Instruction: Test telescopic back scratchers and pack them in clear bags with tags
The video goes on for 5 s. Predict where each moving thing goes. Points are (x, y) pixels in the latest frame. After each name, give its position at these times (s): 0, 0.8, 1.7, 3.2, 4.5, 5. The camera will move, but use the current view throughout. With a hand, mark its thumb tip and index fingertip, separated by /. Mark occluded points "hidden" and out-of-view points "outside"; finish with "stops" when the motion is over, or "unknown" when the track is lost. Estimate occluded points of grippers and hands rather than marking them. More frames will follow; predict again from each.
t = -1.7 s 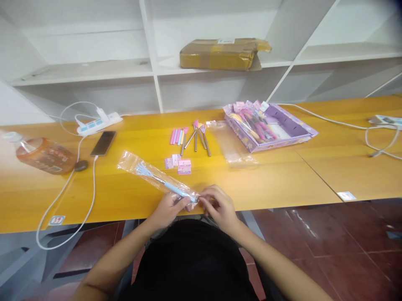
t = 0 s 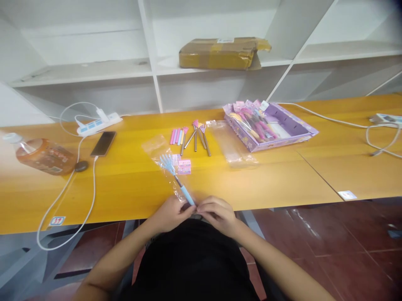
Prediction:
blue back scratcher in clear bag: (177, 179) (173, 186) (173, 188) (185, 237) stops
pink paper tag: (185, 164) (185, 164) (185, 164) (185, 164) (186, 159) (182, 186)
left hand: (196, 206)/(196, 210) (200, 210)/(204, 209) (198, 211)/(200, 213) (175, 187)/(177, 184) (172, 185)/(173, 186) (175, 184)/(171, 183)
right hand: (200, 212)/(197, 211) (200, 209)/(203, 202) (198, 207)/(206, 213) (183, 234)/(203, 247) (185, 158)/(191, 160) (188, 199)/(190, 201)

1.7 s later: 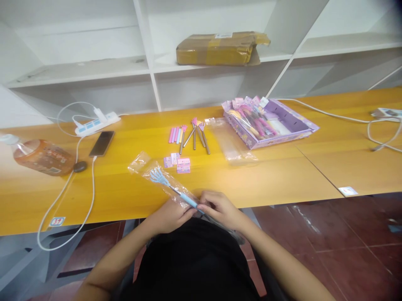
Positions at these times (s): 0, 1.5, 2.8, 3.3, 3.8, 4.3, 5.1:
blue back scratcher in clear bag: (172, 187) (184, 236) (185, 237) (186, 235) stops
pink paper tag: (183, 163) (183, 163) (184, 158) (180, 185) (186, 176) (184, 180) (182, 183)
left hand: (197, 210)/(199, 211) (174, 186)/(176, 183) (171, 184)/(172, 185) (173, 183)/(170, 182) (181, 186)/(176, 181) (178, 184)/(180, 185) (180, 186)/(183, 183)
right hand: (197, 206)/(205, 212) (182, 233)/(202, 246) (184, 156)/(189, 158) (187, 198)/(189, 199) (193, 177)/(190, 178) (190, 180)/(183, 178) (188, 183)/(183, 169)

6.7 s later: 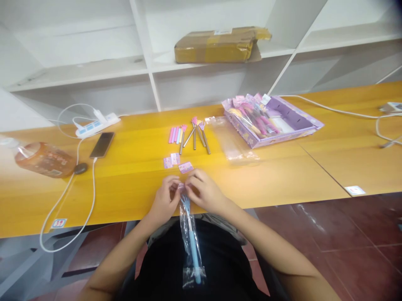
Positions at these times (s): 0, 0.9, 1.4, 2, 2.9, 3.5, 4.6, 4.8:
blue back scratcher in clear bag: (190, 237) (192, 239) (194, 241) (194, 239) (195, 238) (195, 237) (205, 230) (205, 230)
left hand: (180, 188)/(179, 179) (181, 188)/(182, 189) (181, 187)/(181, 187) (180, 187)/(179, 185) (180, 187)/(180, 185) (179, 192)/(182, 186) (183, 194)/(183, 187) (181, 199)/(183, 190)
right hand: (187, 187)/(186, 190) (185, 193)/(187, 197) (183, 194)/(186, 199) (182, 194)/(183, 196) (182, 189)/(181, 185) (182, 192)/(184, 191) (187, 190)/(185, 191) (187, 190)/(183, 189)

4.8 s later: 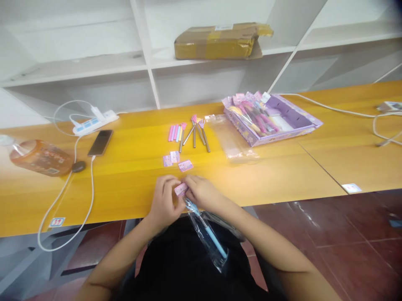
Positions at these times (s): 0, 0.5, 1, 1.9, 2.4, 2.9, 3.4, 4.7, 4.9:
blue back scratcher in clear bag: (205, 227) (207, 230) (195, 216) (255, 116) (259, 114) stops
pink paper tag: (180, 190) (181, 191) (163, 185) (242, 97) stops
pink telescopic back scratcher: (200, 130) (200, 130) (200, 130) (200, 130) (200, 130) (198, 131) (201, 130) (228, 180) (229, 183)
pink handle grip: (171, 133) (171, 133) (171, 133) (171, 133) (171, 133) (170, 134) (166, 136) (186, 191) (186, 189)
left hand: (181, 197)/(183, 188) (203, 240)/(209, 235) (195, 215)/(197, 219) (186, 210)/(189, 215) (165, 151)/(169, 149) (168, 137)/(171, 134) (164, 140)/(165, 131) (184, 194)/(197, 186) (183, 194)/(195, 185)
right hand: (187, 188)/(183, 188) (188, 188)/(182, 187) (189, 197)/(194, 199) (262, 120)/(261, 119) (230, 124)/(227, 124) (199, 140)/(201, 139) (203, 137)/(203, 140) (215, 176)/(206, 184) (212, 179)/(204, 186)

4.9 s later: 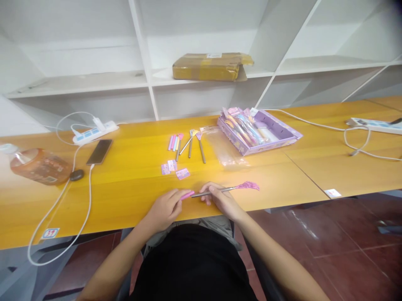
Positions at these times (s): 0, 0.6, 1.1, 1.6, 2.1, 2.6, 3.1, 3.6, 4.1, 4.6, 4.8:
pink telescopic back scratcher: (224, 190) (223, 190) (225, 188) (226, 188) (228, 190) (228, 197) (217, 189) (211, 190) (211, 192) (206, 195) (202, 197)
pink handle grip: (184, 196) (185, 196) (186, 195) (187, 197) (187, 200) (185, 202) (180, 198) (181, 197) (179, 200) stops
left hand: (181, 201)/(193, 192) (180, 200)/(191, 192) (178, 201)/(192, 191) (179, 203)/(194, 195) (179, 205)/(194, 197) (179, 206)/(194, 200) (177, 200)/(189, 194) (177, 199)/(187, 194) (175, 202)/(184, 196) (173, 204)/(182, 198) (174, 206)/(182, 199)
right hand: (209, 186)/(201, 192) (210, 185)/(203, 191) (212, 183)/(205, 190) (212, 185)/(203, 192) (211, 188)/(201, 195) (209, 193)/(197, 203) (231, 180)/(219, 187) (237, 176)/(226, 187) (239, 175)/(228, 187) (233, 178)/(221, 193) (229, 182)/(216, 196)

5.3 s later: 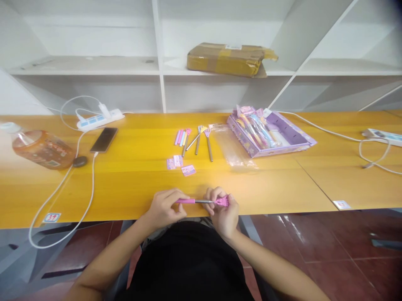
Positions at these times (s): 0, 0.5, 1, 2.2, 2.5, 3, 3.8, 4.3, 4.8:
pink telescopic back scratcher: (205, 201) (202, 201) (201, 194) (226, 212) (226, 211) (229, 207) (195, 216) (199, 207) (202, 212)
pink handle grip: (182, 201) (182, 201) (189, 194) (105, 210) (116, 207) (127, 201) (179, 216) (181, 204) (183, 211)
left hand: (178, 204)/(189, 200) (178, 204)/(188, 200) (184, 200)/(182, 195) (119, 201)/(106, 219) (120, 197)/(124, 206) (120, 190)/(122, 197) (175, 210)/(178, 217) (168, 195)/(173, 201) (184, 214)/(183, 209)
right hand: (229, 190)/(215, 203) (224, 190)/(212, 203) (225, 182)/(222, 194) (352, 203)/(351, 217) (346, 203)/(345, 217) (331, 202)/(336, 205) (226, 206)/(223, 220) (215, 213)/(215, 206) (218, 213)/(215, 213)

